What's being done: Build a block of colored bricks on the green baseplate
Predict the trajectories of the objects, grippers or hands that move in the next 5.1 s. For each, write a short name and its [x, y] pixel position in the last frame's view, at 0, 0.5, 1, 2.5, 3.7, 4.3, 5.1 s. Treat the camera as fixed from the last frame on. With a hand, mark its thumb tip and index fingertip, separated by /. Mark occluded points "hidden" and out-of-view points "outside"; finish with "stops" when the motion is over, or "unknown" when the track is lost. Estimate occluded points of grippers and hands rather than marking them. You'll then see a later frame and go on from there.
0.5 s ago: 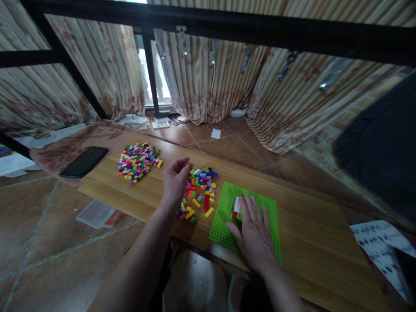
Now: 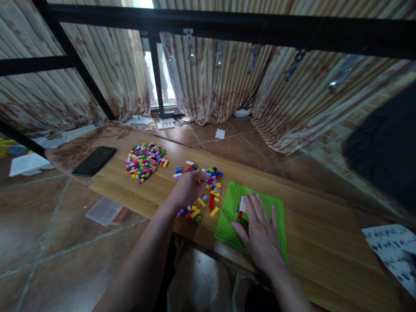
long red brick: [212, 202] [212, 202] hidden [250, 213] [247, 214] stops
left hand: [206, 184]/[208, 184] [211, 203]/[215, 198] [211, 199]/[214, 196] [244, 209]/[249, 210] [243, 210]/[244, 215] [242, 210]/[244, 215] [247, 210]/[244, 212]
right hand: [233, 220]/[243, 197] [243, 214]/[254, 195] [249, 213]/[254, 199] [255, 218]/[249, 213] [253, 218]/[247, 219] [257, 221]/[258, 207] [254, 214]/[257, 214]

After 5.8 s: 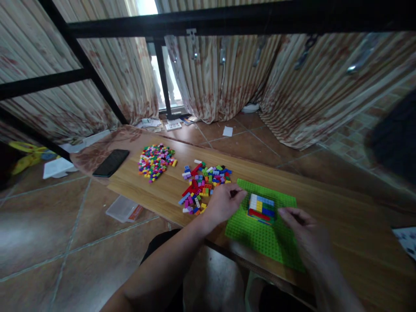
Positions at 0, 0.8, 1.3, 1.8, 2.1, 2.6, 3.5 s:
long red brick: [187, 190] [190, 189] [193, 171] [259, 201] [266, 205] [276, 203] [259, 194]
left hand: [246, 194]/[244, 200] [186, 195]/[184, 195] [188, 179]/[188, 182] [258, 201]/[254, 210] [264, 199]/[257, 211] [252, 195]/[255, 197] [253, 190]/[258, 194]
right hand: [278, 209]/[279, 212] [282, 205]/[281, 207] [282, 205]/[280, 206] [268, 213]/[265, 204] [273, 211]/[268, 205] [283, 208]/[279, 207] [269, 197]/[261, 195]

